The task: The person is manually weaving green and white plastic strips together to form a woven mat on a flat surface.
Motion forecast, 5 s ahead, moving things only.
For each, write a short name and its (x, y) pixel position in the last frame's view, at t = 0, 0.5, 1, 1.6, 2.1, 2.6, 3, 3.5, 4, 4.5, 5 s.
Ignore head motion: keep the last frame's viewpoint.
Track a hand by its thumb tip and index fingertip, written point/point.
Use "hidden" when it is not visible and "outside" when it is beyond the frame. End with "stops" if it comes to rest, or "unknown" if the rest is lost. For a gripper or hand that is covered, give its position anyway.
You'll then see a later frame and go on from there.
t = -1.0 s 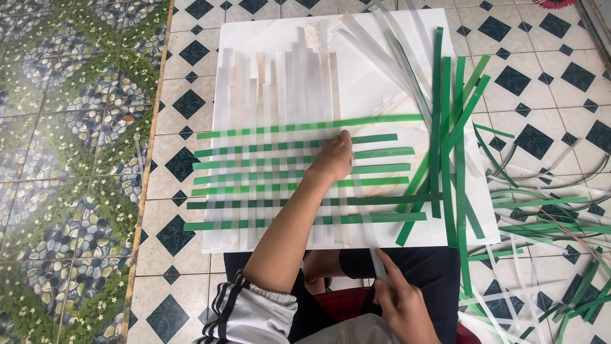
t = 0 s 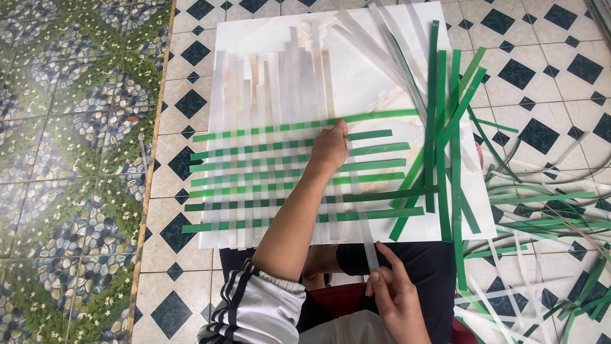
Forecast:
translucent white plastic strip: (366, 229) (362, 227) (361, 222) (361, 220) (363, 221) (362, 221) (362, 219) (361, 218) stops
left hand: (342, 139)/(345, 138) (353, 149)/(346, 132) (358, 164)/(346, 133) (357, 163)/(345, 130) (357, 162)/(343, 133) (355, 161)/(344, 131) (353, 161)/(343, 130) (354, 161)/(342, 130) (355, 162)/(342, 130) (354, 160)/(341, 129) (352, 153)/(341, 127)
right hand: (375, 273)/(378, 243) (368, 266)/(370, 242) (368, 267)/(371, 242) (367, 267)/(371, 242) (368, 265)/(372, 241) (368, 265)/(373, 240) (368, 265)/(372, 239) (368, 263)/(373, 236) (368, 264)/(373, 238) (368, 263)/(374, 235) (369, 259)/(373, 232)

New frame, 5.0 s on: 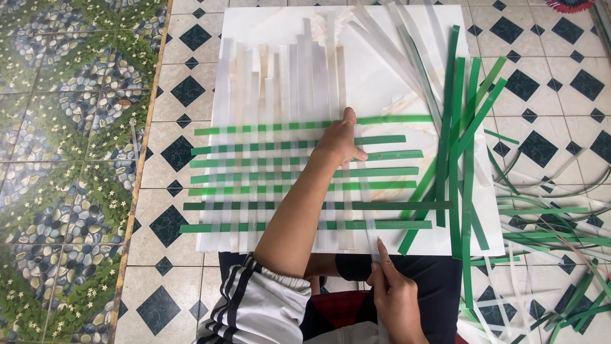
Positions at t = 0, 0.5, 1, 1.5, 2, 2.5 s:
translucent white plastic strip: (370, 224) (371, 221) (369, 208) (368, 191) (370, 187) (368, 174)
left hand: (365, 159)/(354, 131) (363, 149)/(356, 125) (364, 155)/(353, 106) stops
right hand: (376, 271)/(381, 243) (374, 287)/(383, 264) (375, 286)/(380, 264) (376, 291)/(382, 270) stops

